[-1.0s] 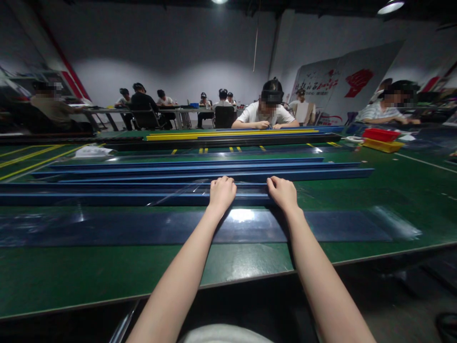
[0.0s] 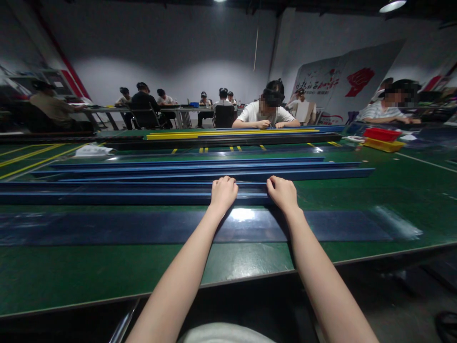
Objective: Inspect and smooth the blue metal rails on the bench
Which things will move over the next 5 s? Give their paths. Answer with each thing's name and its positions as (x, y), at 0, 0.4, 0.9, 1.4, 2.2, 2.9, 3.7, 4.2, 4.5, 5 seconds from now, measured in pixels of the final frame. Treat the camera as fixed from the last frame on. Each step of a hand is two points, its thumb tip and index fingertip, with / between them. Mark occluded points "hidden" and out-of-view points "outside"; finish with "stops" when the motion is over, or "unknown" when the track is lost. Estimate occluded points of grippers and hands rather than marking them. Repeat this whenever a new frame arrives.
clear plastic film sleeve: (189, 191) (186, 191) (179, 191) (173, 190) (166, 191) (158, 191) (154, 190) (152, 190) stops
left hand: (234, 184)/(235, 184) (234, 184)/(236, 184) (233, 184)/(235, 183) (230, 183)/(234, 183) (246, 187)/(244, 190) (236, 183)/(236, 188) (240, 185)/(239, 188) (245, 187)/(244, 191) (237, 183)/(236, 188) (246, 185)/(244, 189)

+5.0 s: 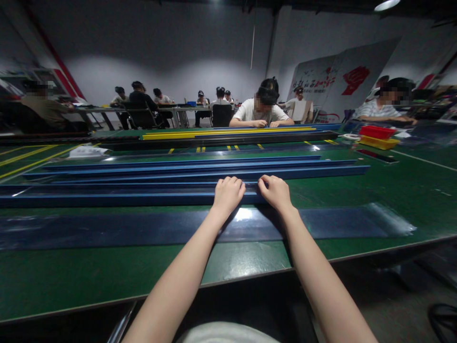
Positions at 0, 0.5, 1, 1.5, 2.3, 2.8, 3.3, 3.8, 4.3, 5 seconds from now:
left hand: (244, 185)/(241, 188) (245, 189)/(244, 186) (236, 187)/(240, 184) (234, 187)/(240, 186) (241, 184)/(239, 187) (246, 185)/(245, 187) (252, 191)/(250, 191) (248, 186)/(243, 189) stops
right hand: (261, 180)/(260, 184) (271, 178)/(269, 181) (268, 179)/(268, 183) (265, 180)/(264, 184) (272, 177)/(270, 180) (273, 178)/(271, 181) (268, 179)/(267, 181) (275, 177)/(273, 180) stops

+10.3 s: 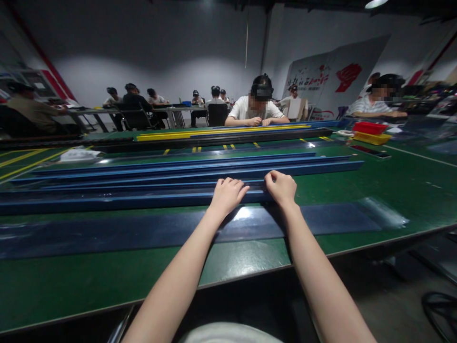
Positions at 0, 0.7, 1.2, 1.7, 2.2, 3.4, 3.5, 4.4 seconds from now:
long blue metal channel rail: (139, 198) (139, 199) (140, 199) (140, 199) (140, 199) (149, 199) stops
clear plastic film sleeve: (141, 194) (142, 194) (143, 194) (143, 194) (144, 195) (152, 193) stops
left hand: (248, 188)/(244, 189) (250, 190)/(246, 189) (248, 187)/(243, 189) (247, 187)/(242, 189) (250, 189)/(244, 190) (248, 199)/(247, 188) (249, 199)/(247, 188) (254, 198)/(248, 192)
right hand: (269, 175)/(267, 178) (278, 172)/(270, 175) (282, 174)/(273, 176) (281, 174)/(274, 176) (279, 179)/(272, 182) unknown

